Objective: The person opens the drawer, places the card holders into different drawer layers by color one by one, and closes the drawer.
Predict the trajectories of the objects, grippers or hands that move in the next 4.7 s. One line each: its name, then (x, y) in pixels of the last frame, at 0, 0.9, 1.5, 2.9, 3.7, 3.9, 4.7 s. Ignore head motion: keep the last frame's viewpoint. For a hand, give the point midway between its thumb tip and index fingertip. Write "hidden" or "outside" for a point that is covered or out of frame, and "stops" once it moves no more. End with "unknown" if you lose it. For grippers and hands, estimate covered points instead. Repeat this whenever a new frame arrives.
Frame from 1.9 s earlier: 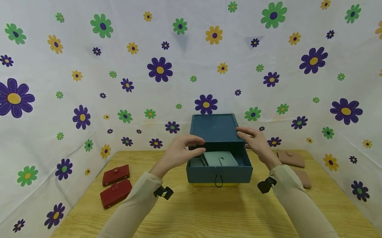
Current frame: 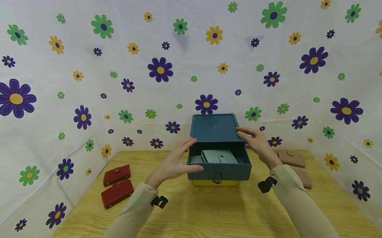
blue drawer: (218, 166) (217, 156) (217, 155) (217, 150) stops
left hand: (193, 151) (197, 147) (197, 147) (197, 143) (207, 168) (209, 170) (212, 173)

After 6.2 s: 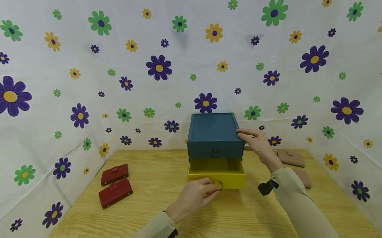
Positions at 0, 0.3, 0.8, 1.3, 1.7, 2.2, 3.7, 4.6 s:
left hand: (212, 188) (212, 191) (212, 197) (211, 200) (212, 202) (192, 188) (152, 180) (124, 183)

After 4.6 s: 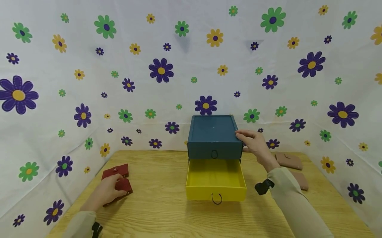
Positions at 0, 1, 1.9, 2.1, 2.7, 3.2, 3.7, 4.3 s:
red card holder: (118, 190) (116, 191) (126, 182) (131, 178) (144, 171) (155, 166) (165, 167) (181, 167)
left hand: (124, 182) (111, 188) (120, 180) (125, 177) (137, 170) (147, 166) (157, 166) (172, 167)

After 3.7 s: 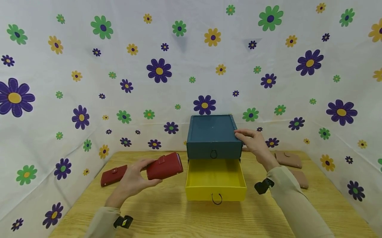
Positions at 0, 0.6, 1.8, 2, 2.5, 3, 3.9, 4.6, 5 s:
red card holder: (164, 167) (181, 168) (207, 174) (206, 180) stops
left hand: (156, 167) (171, 167) (195, 170) (196, 167) (192, 163) (187, 162) (169, 165) (150, 170) (144, 170)

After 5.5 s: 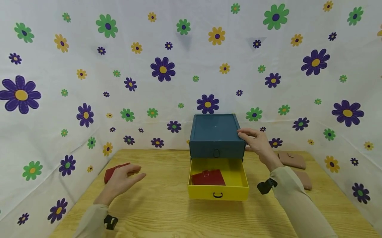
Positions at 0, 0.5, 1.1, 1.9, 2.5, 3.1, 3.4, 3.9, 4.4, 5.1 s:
red card holder with round snap: (115, 171) (115, 171) (120, 171) (121, 171) (123, 171) (122, 171) (120, 171) (122, 163) (133, 160) (153, 158)
left hand: (141, 167) (133, 167) (119, 169) (115, 170) (118, 173) (118, 171) (116, 170) (119, 163) (130, 159) (146, 159)

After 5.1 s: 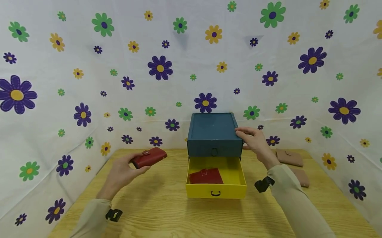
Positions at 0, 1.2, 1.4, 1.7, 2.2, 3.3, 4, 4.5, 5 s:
red card holder with round snap: (149, 158) (169, 158) (175, 159) (184, 161) (197, 168) (208, 169) stops
left hand: (144, 159) (162, 159) (166, 160) (175, 162) (188, 167) (197, 165) (193, 167) (196, 174) (199, 180)

